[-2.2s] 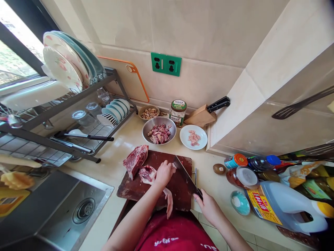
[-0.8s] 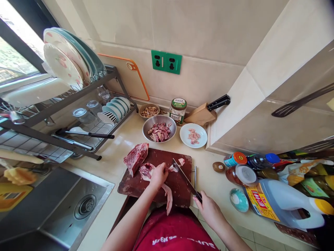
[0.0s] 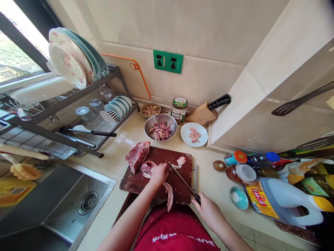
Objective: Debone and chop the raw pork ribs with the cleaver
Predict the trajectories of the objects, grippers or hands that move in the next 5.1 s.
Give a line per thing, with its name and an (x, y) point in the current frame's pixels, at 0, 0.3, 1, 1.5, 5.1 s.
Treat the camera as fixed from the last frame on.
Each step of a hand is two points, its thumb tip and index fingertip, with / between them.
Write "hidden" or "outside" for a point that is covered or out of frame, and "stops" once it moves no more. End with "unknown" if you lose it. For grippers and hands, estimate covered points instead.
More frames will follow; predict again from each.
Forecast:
cleaver with black handle: (184, 181) (189, 185) (197, 173) (198, 176) hidden
left hand: (165, 172)/(167, 170) (160, 171)/(163, 170) (186, 161)/(188, 160) (178, 162)/(181, 163) (151, 166)/(144, 166)
right hand: (195, 199)/(197, 201) (201, 204)/(201, 207) (206, 193)/(207, 193) (205, 190)/(205, 194) unknown

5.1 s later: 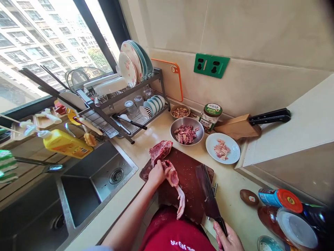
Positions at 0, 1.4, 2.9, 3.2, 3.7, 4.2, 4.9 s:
cleaver with black handle: hidden (205, 201) (314, 186) (191, 176) (194, 173) (191, 184) (192, 192)
raw meat piece with long pale strip: (172, 176) (181, 182) (183, 178) (181, 180) (181, 179) (174, 179) (161, 169)
left hand: (169, 166)/(163, 164) (187, 173)/(189, 171) (172, 185)/(177, 176) (171, 184)/(177, 175) (170, 184)/(175, 175) (164, 182)/(170, 177) (153, 173)/(159, 166)

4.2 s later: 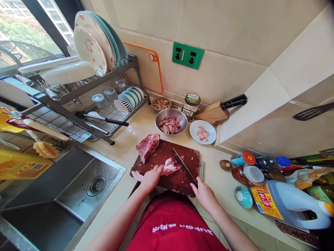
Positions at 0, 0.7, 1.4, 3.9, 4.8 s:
cleaver with black handle: (184, 167) (186, 173) (214, 183) hidden hidden
raw meat piece with long pale strip: (168, 167) (153, 162) (156, 158) hidden hidden
small dark red meat chunk: hidden (192, 164) (191, 165) outside outside
left hand: (158, 173)/(163, 167) (146, 168)/(150, 160) (189, 167)/(194, 166) outside outside
right hand: (193, 183)/(194, 183) (197, 187)/(198, 187) (218, 204)/(217, 210) outside outside

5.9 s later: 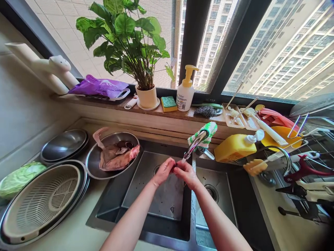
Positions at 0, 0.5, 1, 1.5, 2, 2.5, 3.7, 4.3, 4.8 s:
small dark red meat chunk: (174, 168) (172, 169) (181, 168) (175, 167) (174, 165) (175, 167) (172, 168) (176, 170) (180, 171)
left hand: (174, 162)/(175, 166) (173, 171)/(173, 168) (179, 170)/(181, 167) (174, 170)/(176, 166) (173, 169)/(175, 165) (173, 170)/(174, 165) (176, 173)/(173, 167) (183, 172)/(182, 167) (182, 164)/(184, 164)
right hand: (176, 167)/(176, 166) (177, 168)/(176, 169) (184, 162)/(182, 167) (176, 164)/(177, 167) (176, 164)/(178, 166) (177, 160)/(177, 165) (176, 168)/(175, 164) (179, 166)/(177, 168) (202, 158)/(205, 148)

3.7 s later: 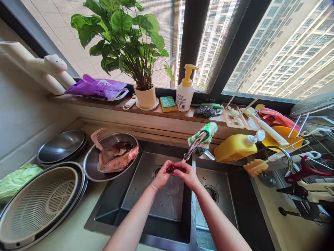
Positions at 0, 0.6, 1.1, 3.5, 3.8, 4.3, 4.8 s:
small dark red meat chunk: (171, 169) (176, 171) (180, 171) outside hidden outside hidden
left hand: (176, 174)/(173, 168) (183, 173)/(182, 168) (182, 165)/(184, 165) outside/(241, 250) unknown
right hand: (175, 169)/(174, 165) (178, 167)/(177, 169) (202, 158)/(205, 149) unknown

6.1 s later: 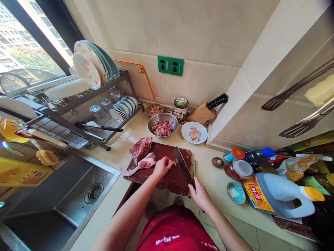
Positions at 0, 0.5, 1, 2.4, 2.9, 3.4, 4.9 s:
cleaver with black handle: (185, 167) (176, 162) (169, 163) (180, 160) (194, 180) (184, 170) (169, 149)
raw meat piece with long pale strip: (146, 162) (146, 162) (146, 162) (146, 162) (150, 160) (166, 161) (167, 163)
left hand: (171, 163)/(171, 162) (158, 173)/(158, 171) (166, 167)/(166, 162) (166, 142)/(166, 139) (147, 165)/(147, 160) (164, 166)/(163, 162) (160, 168)/(162, 166)
right hand: (190, 184)/(190, 180) (185, 183)/(184, 176) (175, 181)/(176, 178) (185, 177)/(185, 179) (199, 200)/(199, 205) (190, 190)/(190, 186) (175, 171)/(177, 169)

